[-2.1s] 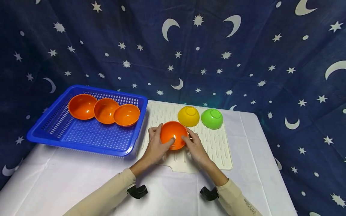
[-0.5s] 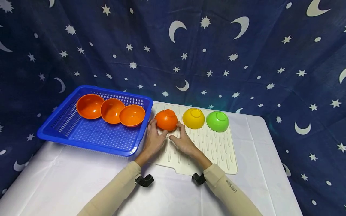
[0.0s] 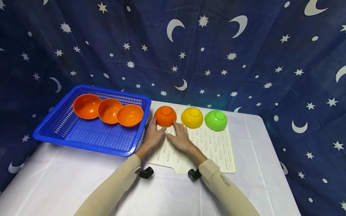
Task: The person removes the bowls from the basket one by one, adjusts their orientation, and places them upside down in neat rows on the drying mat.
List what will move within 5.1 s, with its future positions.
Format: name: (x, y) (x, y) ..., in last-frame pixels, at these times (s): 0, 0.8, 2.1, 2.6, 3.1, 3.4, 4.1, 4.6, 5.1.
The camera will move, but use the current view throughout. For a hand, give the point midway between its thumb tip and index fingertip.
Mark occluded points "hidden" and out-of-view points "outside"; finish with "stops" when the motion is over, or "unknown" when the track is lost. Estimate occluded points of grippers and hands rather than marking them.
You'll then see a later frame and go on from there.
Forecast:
left hand: (161, 122) (164, 124) (163, 123) (162, 120) (163, 123) (163, 124) (163, 124) (165, 128) (175, 147)
right hand: (171, 127) (171, 126) (171, 125) (172, 122) (172, 125) (171, 126) (172, 127) (172, 133) (179, 151)

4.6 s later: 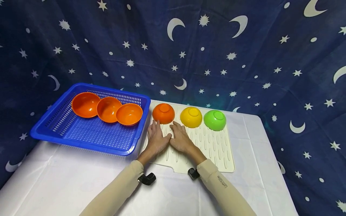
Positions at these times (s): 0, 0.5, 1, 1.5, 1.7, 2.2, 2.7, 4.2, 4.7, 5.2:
orange plastic bowl: (129, 115) (129, 115) (129, 115) (129, 115) (129, 115) (131, 115) (131, 115) (129, 103) (135, 112) (138, 116)
left hand: (165, 127) (174, 147) (161, 152) (136, 115) (131, 111) (128, 115) (128, 115) (126, 103) (133, 113) (137, 115)
right hand: (171, 132) (178, 150) (209, 161) (231, 161) stops

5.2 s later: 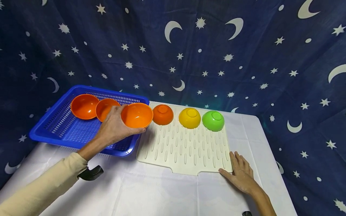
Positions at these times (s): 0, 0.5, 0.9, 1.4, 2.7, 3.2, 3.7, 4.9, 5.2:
orange plastic bowl: (137, 116) (156, 129) (184, 149) (196, 149) (218, 149) stops
left hand: (135, 116) (155, 131) (182, 150) (196, 151) (211, 162) (213, 169) (212, 170) (213, 172) (213, 172)
right hand: (228, 162) (218, 156) (201, 159) (209, 155) (230, 156) (229, 157) stops

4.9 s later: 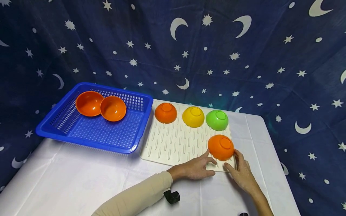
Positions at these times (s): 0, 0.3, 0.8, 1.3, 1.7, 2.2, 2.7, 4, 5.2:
orange plastic bowl: (113, 109) (113, 109) (113, 109) (113, 109) (113, 109) (113, 109) (113, 109) (118, 107) (133, 114)
left hand: (218, 171) (217, 172) (217, 173) (213, 173) (192, 186) (157, 152) (128, 113) (116, 107) (131, 112)

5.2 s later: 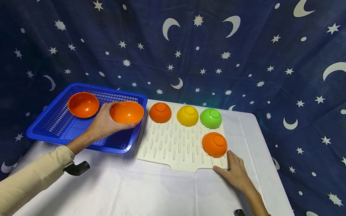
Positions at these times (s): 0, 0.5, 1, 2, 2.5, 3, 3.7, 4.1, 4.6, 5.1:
orange plastic bowl: (127, 113) (133, 118) (140, 122) (174, 142) (182, 145) (189, 137) (190, 134) (188, 137) (187, 139) (187, 140)
left hand: (125, 112) (132, 117) (139, 122) (172, 142) (181, 146) (178, 137) (179, 143) (181, 147) (181, 151) (183, 153)

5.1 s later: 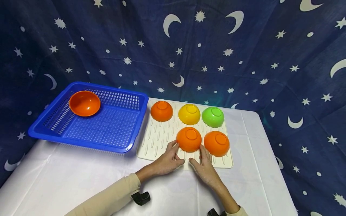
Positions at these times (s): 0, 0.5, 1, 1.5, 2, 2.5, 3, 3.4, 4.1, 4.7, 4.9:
orange plastic bowl: (85, 103) (85, 103) (85, 103) (85, 103) (85, 103) (85, 103) (85, 103) (85, 103) (89, 104) (93, 105) (93, 106)
left hand: (184, 152) (184, 153) (185, 154) (184, 159) (175, 168) (156, 168) (133, 142) (114, 118) (85, 105) (85, 105) (87, 106)
right hand: (197, 153) (197, 153) (197, 154) (198, 156) (213, 162) (228, 161) stops

